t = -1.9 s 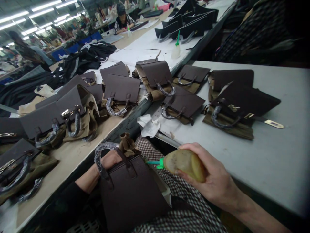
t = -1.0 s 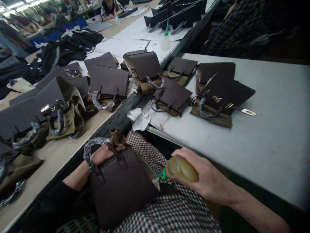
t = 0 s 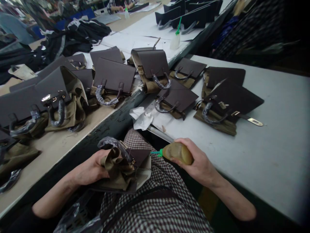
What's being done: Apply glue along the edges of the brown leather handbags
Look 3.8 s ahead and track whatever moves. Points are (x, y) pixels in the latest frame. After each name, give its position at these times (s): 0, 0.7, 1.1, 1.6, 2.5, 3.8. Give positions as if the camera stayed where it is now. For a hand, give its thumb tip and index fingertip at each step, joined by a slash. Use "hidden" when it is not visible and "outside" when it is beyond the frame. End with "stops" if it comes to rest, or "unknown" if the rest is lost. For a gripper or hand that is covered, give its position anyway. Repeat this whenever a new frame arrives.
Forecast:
brown leather handbag with olive lining: (124, 168) (122, 171) (121, 177) (124, 187) stops
amber glue bottle with green nozzle: (176, 153) (177, 157) (185, 163) (177, 168) (178, 175) (187, 201)
left hand: (118, 177)/(124, 169) (119, 176)/(123, 171) (117, 184)/(120, 179) (119, 202)/(120, 202) (119, 197)/(121, 196) (121, 197)/(122, 197)
right hand: (172, 158)/(174, 143) (173, 162)/(174, 148) (183, 162)/(183, 152) (172, 170)/(174, 156) (173, 171)/(175, 163) (183, 201)/(180, 181)

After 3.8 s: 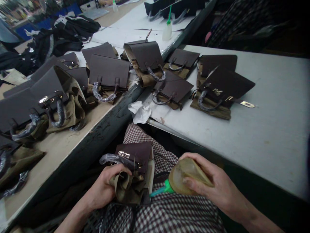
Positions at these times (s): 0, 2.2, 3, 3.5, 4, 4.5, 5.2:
brown leather handbag with olive lining: (132, 173) (134, 163) (133, 171) (133, 173) (134, 165) (140, 170) (134, 170)
amber glue bottle with green nozzle: (188, 177) (229, 129) stops
left hand: (128, 182)/(129, 182) (134, 168)/(134, 164) (136, 181)/(140, 170) (135, 180)/(137, 163) (129, 173)/(128, 168) (134, 179)/(136, 181) (132, 176)/(133, 177)

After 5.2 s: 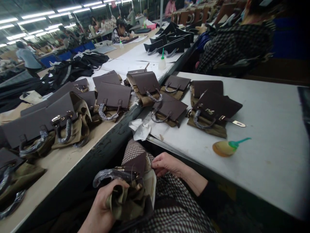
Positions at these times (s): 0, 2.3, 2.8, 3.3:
brown leather handbag with olive lining: (132, 191) (118, 192) (125, 198) (132, 199)
right hand: (148, 165)/(151, 168) (154, 177)/(154, 179) (162, 174)/(158, 177) (162, 186)/(161, 187)

